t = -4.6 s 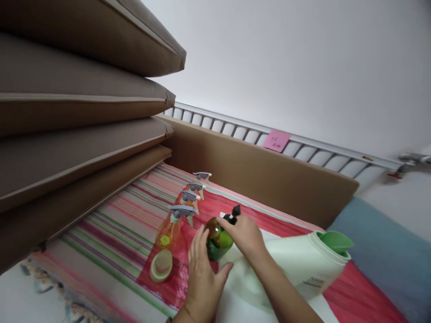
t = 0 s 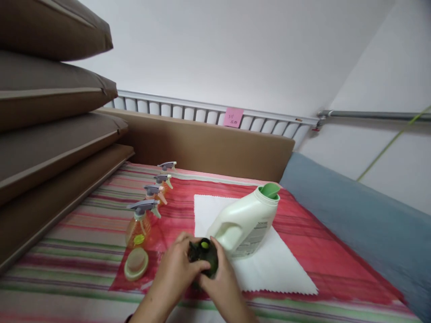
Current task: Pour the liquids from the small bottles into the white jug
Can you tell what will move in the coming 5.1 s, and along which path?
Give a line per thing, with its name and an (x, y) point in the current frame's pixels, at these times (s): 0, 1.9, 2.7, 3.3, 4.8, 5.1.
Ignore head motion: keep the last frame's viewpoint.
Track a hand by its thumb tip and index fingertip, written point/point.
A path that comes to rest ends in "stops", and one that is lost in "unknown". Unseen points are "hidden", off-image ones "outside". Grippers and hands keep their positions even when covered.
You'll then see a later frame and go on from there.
white jug with green spout: (245, 224) (384, 270) (362, 285) (342, 273) (345, 262) (345, 262)
dark green round bottle: (206, 258) (233, 252) (231, 253) (233, 251) stops
black pump dispenser top: (194, 250) (224, 241) (225, 246) stops
left hand: (203, 259)/(202, 242) (235, 249)/(228, 233) (239, 260)/(227, 231) stops
right hand: (198, 273)/(210, 239) (392, 282)/outside (326, 252)/(341, 262) (308, 247)/(313, 253) (308, 242)/(321, 246) (307, 242)/(316, 244)

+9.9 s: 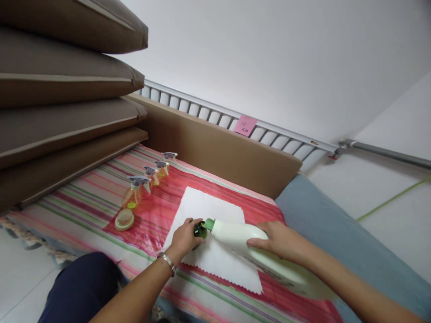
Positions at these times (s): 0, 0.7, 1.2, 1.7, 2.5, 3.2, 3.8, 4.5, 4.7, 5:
white jug with green spout: (267, 256) (268, 256) (268, 256) (268, 255) (267, 255) (267, 254) (267, 260) (257, 240) (259, 243) (260, 245)
black pump dispenser top: (197, 230) (197, 230) (197, 229) (197, 229) (196, 230) (196, 230) (196, 230) (190, 225) (192, 225) (186, 213)
left hand: (203, 240)/(202, 219) (202, 242)/(201, 220) (202, 242)/(202, 220) (202, 242)/(196, 211) (203, 242)/(193, 210) (202, 242)/(193, 210) (203, 241)/(193, 209) (201, 237)/(195, 214) (202, 236)/(196, 213) (201, 217)/(194, 206)
right hand: (249, 239)/(256, 240) (250, 241)/(256, 241) (250, 239)/(256, 241) (250, 240)/(256, 240) (250, 240)/(256, 240) (251, 241)/(256, 241) (252, 244)/(255, 246) (270, 248)/(268, 254) (269, 250)/(265, 254) (270, 253)/(265, 254)

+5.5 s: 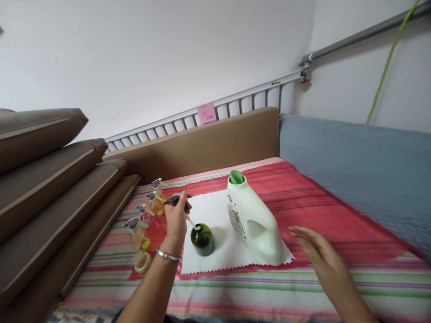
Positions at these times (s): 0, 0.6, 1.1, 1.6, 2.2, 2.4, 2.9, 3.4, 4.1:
dark green round bottle: (203, 240) (203, 240) (204, 241) (203, 241) (215, 273) (216, 279) (218, 288) (213, 292) (208, 298)
black pump dispenser top: (175, 201) (186, 208) (195, 225) (191, 224) (181, 243) (183, 244) (185, 245) (179, 248) (176, 255)
left hand: (185, 192)/(191, 197) (197, 201)/(201, 205) (207, 232)/(199, 219) (207, 239)/(197, 224) (194, 262)/(193, 232) (195, 254)/(191, 237) (191, 263)/(188, 230) (186, 266)/(179, 226) (186, 270)/(179, 228)
right hand: (299, 238)/(293, 229) (288, 269)/(282, 264) unknown

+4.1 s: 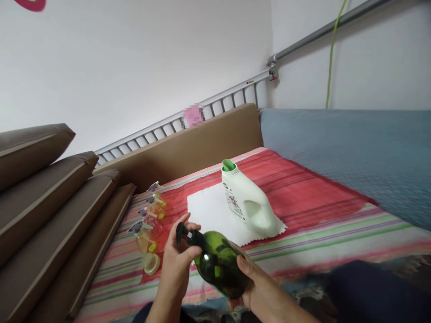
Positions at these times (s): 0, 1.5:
left hand: (198, 243)/(186, 214) (201, 247)/(195, 229)
right hand: (236, 253)/(222, 244) (235, 251)/(213, 261)

